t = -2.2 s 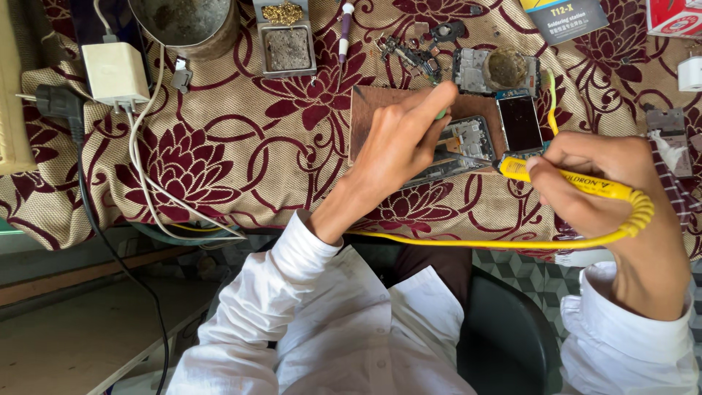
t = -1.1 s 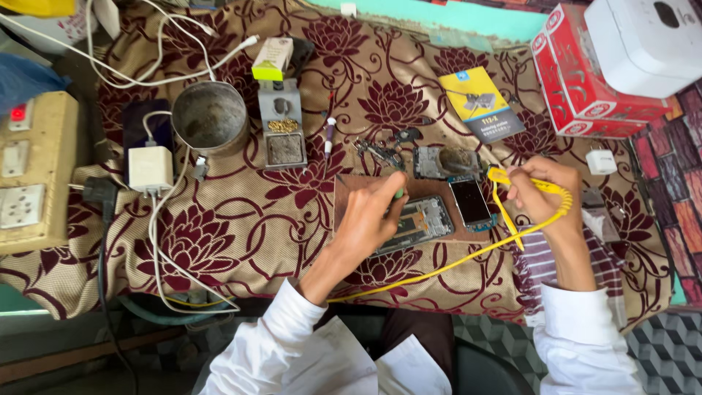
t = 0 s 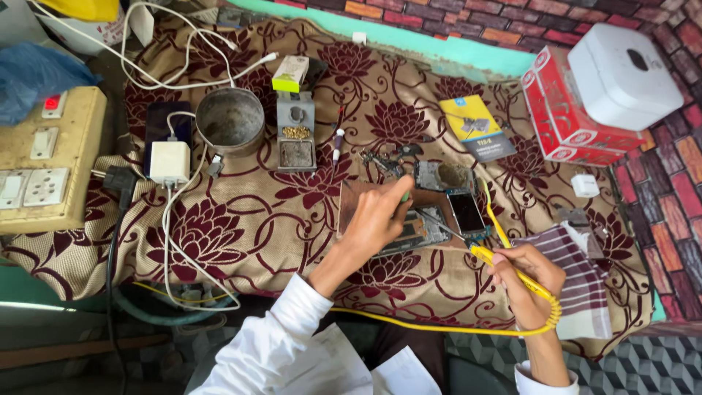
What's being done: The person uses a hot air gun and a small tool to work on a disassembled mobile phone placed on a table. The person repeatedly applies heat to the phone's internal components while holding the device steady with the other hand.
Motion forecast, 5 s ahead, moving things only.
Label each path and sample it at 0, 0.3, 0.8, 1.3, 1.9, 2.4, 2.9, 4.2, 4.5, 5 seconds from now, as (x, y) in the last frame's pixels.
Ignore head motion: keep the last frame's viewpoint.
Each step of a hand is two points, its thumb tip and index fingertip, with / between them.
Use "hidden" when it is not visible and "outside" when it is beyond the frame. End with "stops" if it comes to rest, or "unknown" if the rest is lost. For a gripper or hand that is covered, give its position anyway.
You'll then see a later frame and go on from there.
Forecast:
yellow soldering iron: (502, 268) (498, 275) (492, 279) (487, 278) (486, 258) (492, 257) (494, 266) (491, 268) stops
right hand: (500, 259)/(498, 257) (489, 262)/(486, 270) (482, 266)/(482, 275) (479, 265)/(480, 279) (474, 247)/(482, 265) (480, 244)/(484, 257) (485, 253)/(489, 269) (483, 257)/(487, 273) stops

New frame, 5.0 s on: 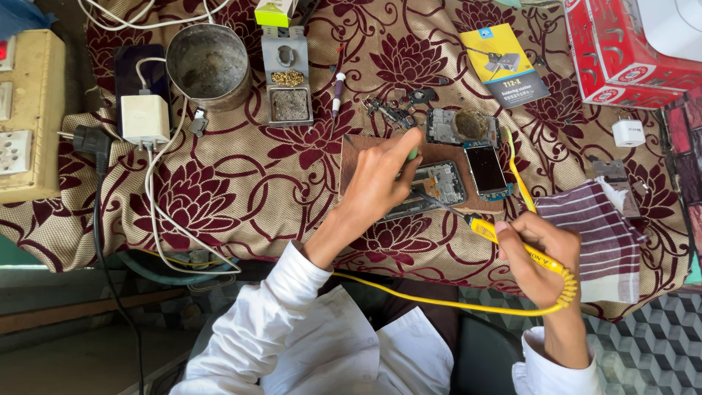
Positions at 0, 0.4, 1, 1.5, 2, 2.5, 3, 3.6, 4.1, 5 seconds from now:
yellow soldering iron: (510, 239) (510, 232) (508, 222) (512, 213) (510, 214) (515, 203) (509, 213) (514, 226) (512, 232) (507, 234)
right hand: (502, 228)/(507, 249) (499, 220)/(505, 240) (494, 212)/(505, 231) (495, 201)/(502, 219) (491, 205)/(503, 221) (500, 187)/(508, 213) (488, 204)/(500, 219) (500, 213)/(505, 227) (503, 217)/(505, 231) (496, 217)/(502, 233)

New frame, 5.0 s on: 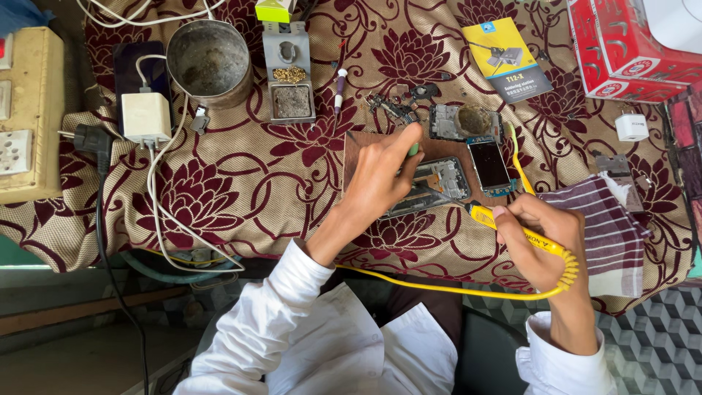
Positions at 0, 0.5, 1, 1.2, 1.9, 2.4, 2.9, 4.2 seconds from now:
right hand: (500, 212)/(506, 227) (501, 215)/(506, 231) (494, 211)/(507, 232) (493, 214)/(503, 233) (492, 220)/(502, 237) (496, 225)/(500, 240) (493, 224)/(504, 243) (500, 211)/(507, 227)

